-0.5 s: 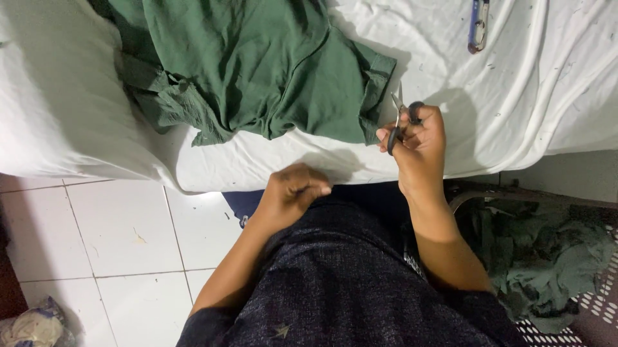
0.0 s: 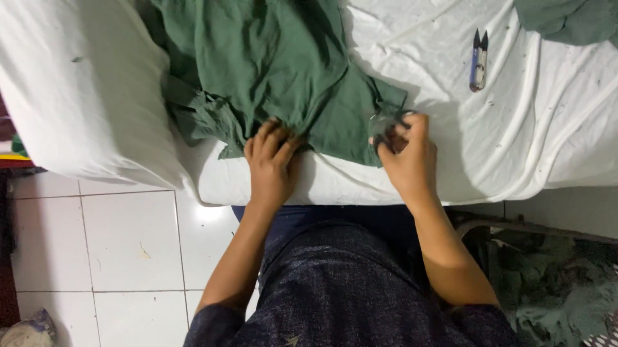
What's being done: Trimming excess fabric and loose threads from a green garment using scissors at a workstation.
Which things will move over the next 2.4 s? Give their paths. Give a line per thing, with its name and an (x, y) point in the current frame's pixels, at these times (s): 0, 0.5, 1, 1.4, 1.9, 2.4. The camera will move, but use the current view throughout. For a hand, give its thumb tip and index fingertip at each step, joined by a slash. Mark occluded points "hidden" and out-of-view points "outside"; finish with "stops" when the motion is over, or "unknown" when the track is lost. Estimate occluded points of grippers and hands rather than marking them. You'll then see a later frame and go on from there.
green garment: (270, 63) (246, 66) (253, 84) (269, 116) (280, 124) (286, 135)
black-handled scissors: (390, 129) (379, 130) (356, 76) (395, 165) (348, 44) (410, 103)
left hand: (302, 151)/(299, 137) (272, 175)/(274, 171) (239, 127)/(216, 101) (236, 162)/(235, 166) (248, 74)/(230, 56) (181, 77)/(175, 70)
right hand: (376, 140)/(405, 122) (363, 139)/(392, 120) (333, 89)/(357, 66) (375, 167)/(397, 153) (321, 58)/(343, 50) (386, 104)/(415, 90)

